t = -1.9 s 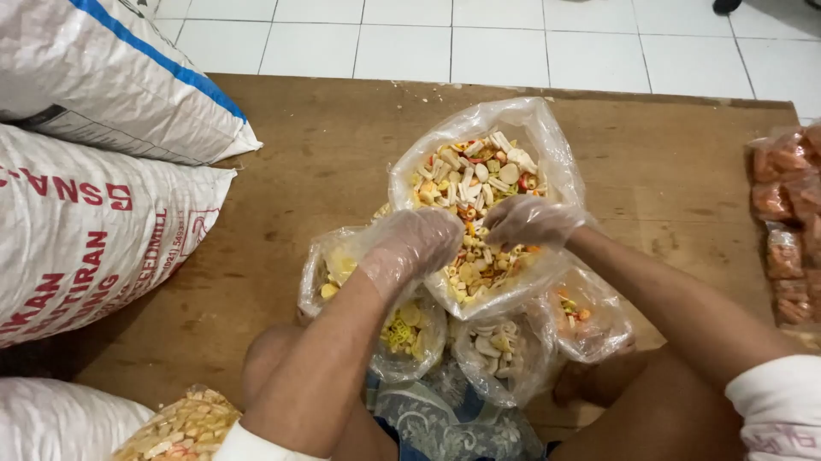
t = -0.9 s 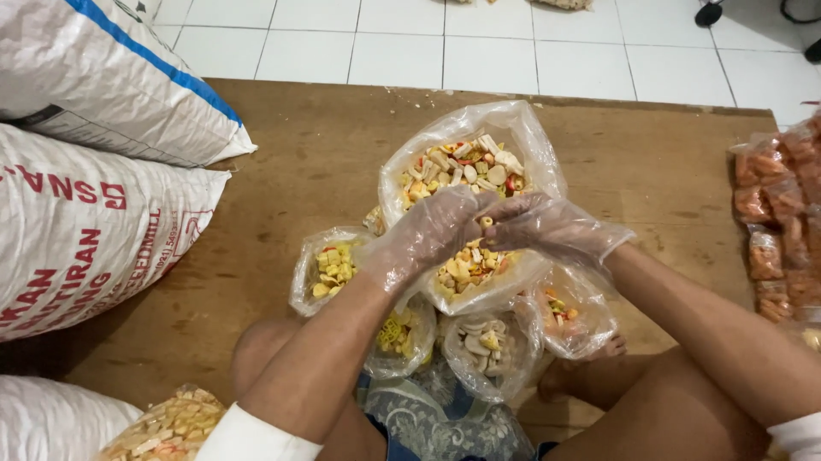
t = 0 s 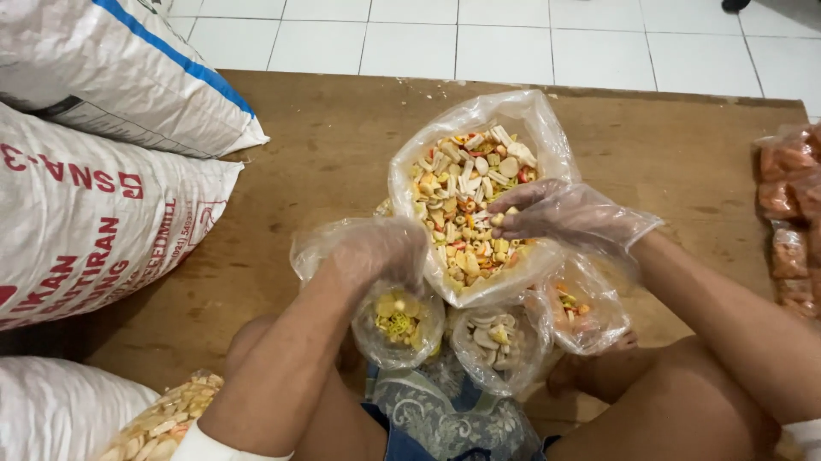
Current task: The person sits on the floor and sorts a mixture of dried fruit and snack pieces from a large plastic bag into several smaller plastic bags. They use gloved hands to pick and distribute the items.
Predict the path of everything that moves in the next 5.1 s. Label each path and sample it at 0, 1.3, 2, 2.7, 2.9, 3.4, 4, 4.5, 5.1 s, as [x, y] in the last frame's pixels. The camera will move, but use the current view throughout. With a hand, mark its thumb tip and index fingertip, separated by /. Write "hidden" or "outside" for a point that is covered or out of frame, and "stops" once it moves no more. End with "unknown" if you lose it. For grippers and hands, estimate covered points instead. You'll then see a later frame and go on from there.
left hand: [413, 313]/[401, 285] [457, 277]/[441, 262] [417, 290]/[411, 282] [415, 258]/[409, 257] [411, 245]/[408, 248] [404, 291]/[398, 275] [420, 253]/[423, 263] [435, 239]/[435, 245] [458, 232]/[444, 233]
right hand: [506, 222]/[488, 209] [466, 223]/[468, 239] [441, 257]/[441, 256] [442, 260]/[440, 260] [430, 243]/[427, 246] [459, 221]/[451, 219] [479, 270]/[468, 262] [445, 239]/[440, 232] [466, 224]/[459, 231]

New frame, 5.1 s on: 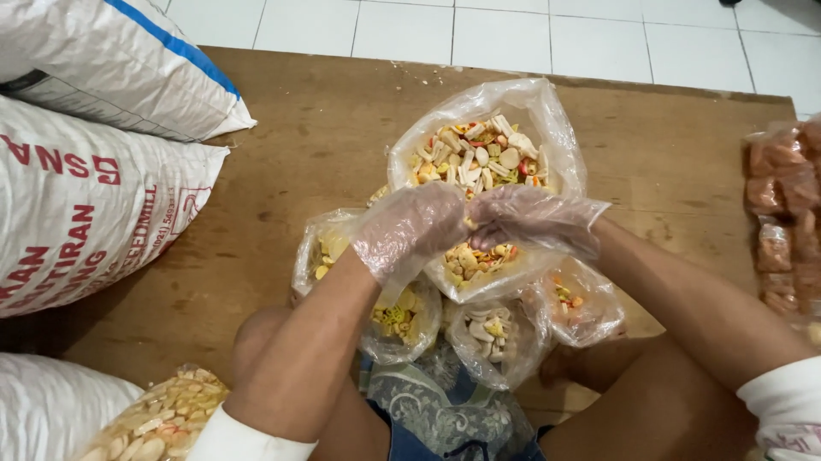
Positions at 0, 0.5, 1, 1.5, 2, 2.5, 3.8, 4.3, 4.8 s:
left hand: [464, 230]/[448, 230] [458, 271]/[435, 257] [429, 277]/[421, 258] [411, 292]/[397, 271] [418, 256]/[405, 252] [444, 261]/[423, 237] [421, 212]/[439, 206] [401, 290]/[399, 270] [429, 268]/[421, 262]
right hand: [471, 220]/[462, 227] [467, 228]/[462, 227] [444, 239]/[439, 236] [457, 276]/[453, 277] [440, 259]/[432, 250] [437, 233]/[426, 229] [443, 199]/[448, 205] [472, 238]/[464, 235] [469, 243]/[463, 236]

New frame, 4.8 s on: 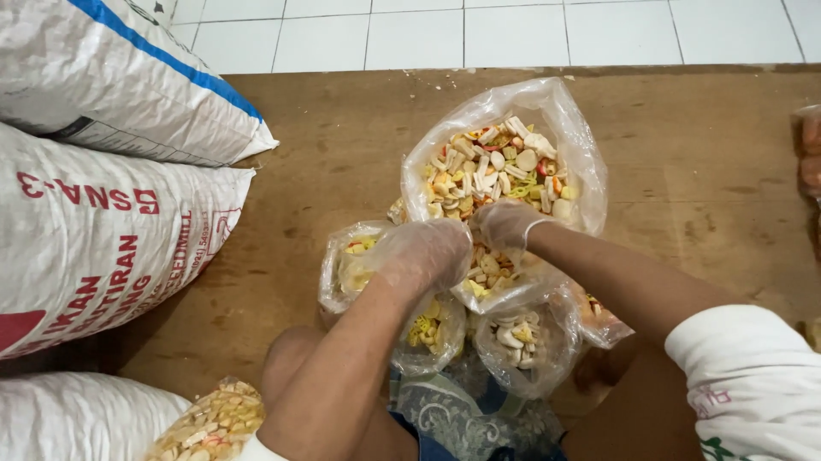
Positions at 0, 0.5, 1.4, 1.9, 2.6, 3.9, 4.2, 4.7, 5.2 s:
round yellow-rimmed cracker: hidden hidden hidden [519, 227] [543, 239] [547, 218] [551, 218] [599, 256] hidden
left hand: [448, 274]/[441, 268] [448, 271]/[445, 265] [514, 218]/[497, 238] [526, 218]/[528, 213] [562, 227]/[549, 238] [552, 229]/[557, 219] [538, 227]/[545, 214] [538, 217]/[538, 217] [512, 125]/[521, 150]
right hand: [491, 245]/[485, 237] [488, 267]/[480, 251] [496, 220]/[495, 215] [604, 275]/[597, 267] [553, 236]/[543, 217] [653, 277]/[622, 259] [589, 255]/[586, 245] [601, 266]/[591, 255] [533, 295]/[529, 256]

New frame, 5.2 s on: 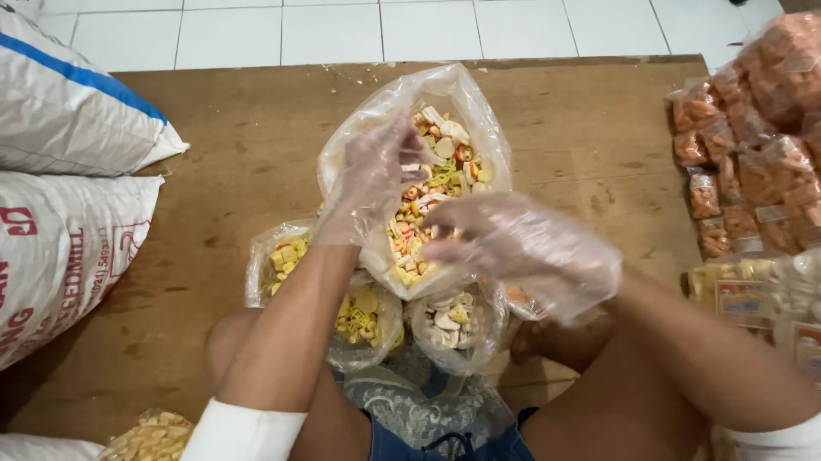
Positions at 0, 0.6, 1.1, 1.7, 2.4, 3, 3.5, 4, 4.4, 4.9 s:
left hand: [409, 111]/[421, 135] [340, 91]/[432, 112] [358, 76]/[378, 81] [533, 235]/[534, 231] [467, 146]/[467, 163] [265, 95]/[327, 41] [403, 198]/[407, 200] [377, 218]/[373, 219] [367, 214]/[357, 219] [422, 187]/[407, 201]
right hand: [432, 271]/[433, 236] [401, 270]/[382, 299] [402, 245]/[401, 262] [626, 55]/[537, 15] [474, 104]/[484, 93] [367, 252]/[373, 264] [424, 237]/[427, 235] [400, 232]/[411, 225] [391, 221]/[396, 219] [419, 167]/[408, 169]

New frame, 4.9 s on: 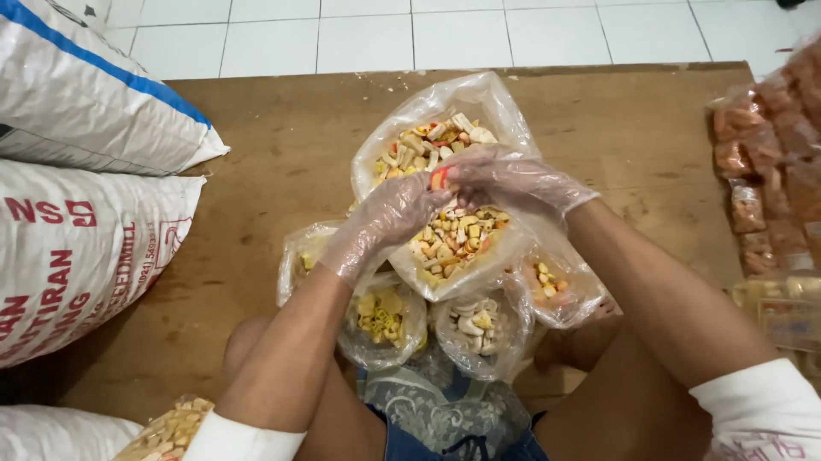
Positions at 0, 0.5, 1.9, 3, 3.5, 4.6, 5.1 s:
red-orange striped cracker: [440, 179] [541, 222] hidden hidden hidden hidden hidden
left hand: [454, 195]/[439, 208] [462, 211]/[437, 224] [448, 216]/[433, 221] [423, 195]/[417, 211] [417, 188]/[403, 212] [439, 193]/[427, 192] [428, 195]/[414, 202]
right hand: [451, 175]/[440, 177] [540, 224]/[539, 229] [563, 269]/[554, 245] [447, 243]/[436, 223] [463, 208]/[439, 202] [450, 173]/[440, 175] [434, 181]/[431, 184]

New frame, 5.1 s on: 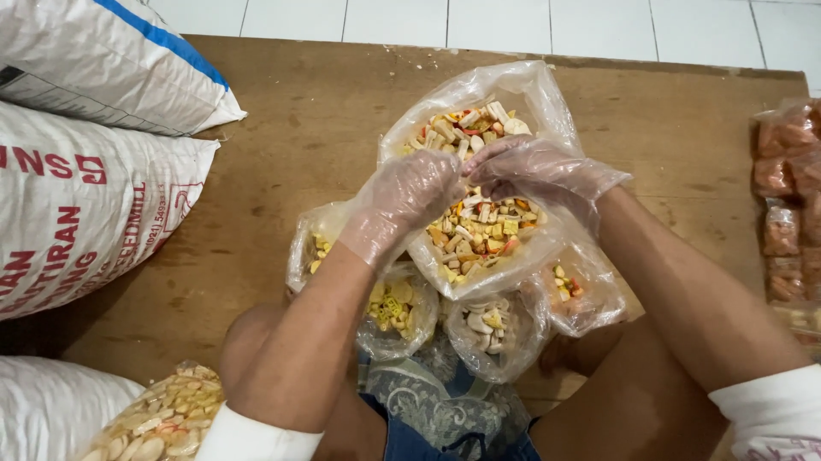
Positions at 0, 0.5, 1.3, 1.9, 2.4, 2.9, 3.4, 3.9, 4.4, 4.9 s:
left hand: [464, 187]/[447, 193] [409, 241]/[402, 241] [454, 227]/[430, 232] [395, 266]/[399, 265] [409, 249]/[404, 248] [433, 225]/[415, 229] [417, 258]/[410, 258] [399, 255]/[399, 251] [395, 248]/[397, 251] [405, 248]/[409, 246]
right hand: [473, 172]/[468, 175] [476, 180]/[480, 195] [433, 191]/[434, 196] [482, 240]/[478, 240] [458, 241]/[460, 248] [427, 218]/[452, 231] [470, 228]/[479, 231] [491, 243]/[491, 252] [494, 209]/[500, 208] [471, 231]/[467, 225]

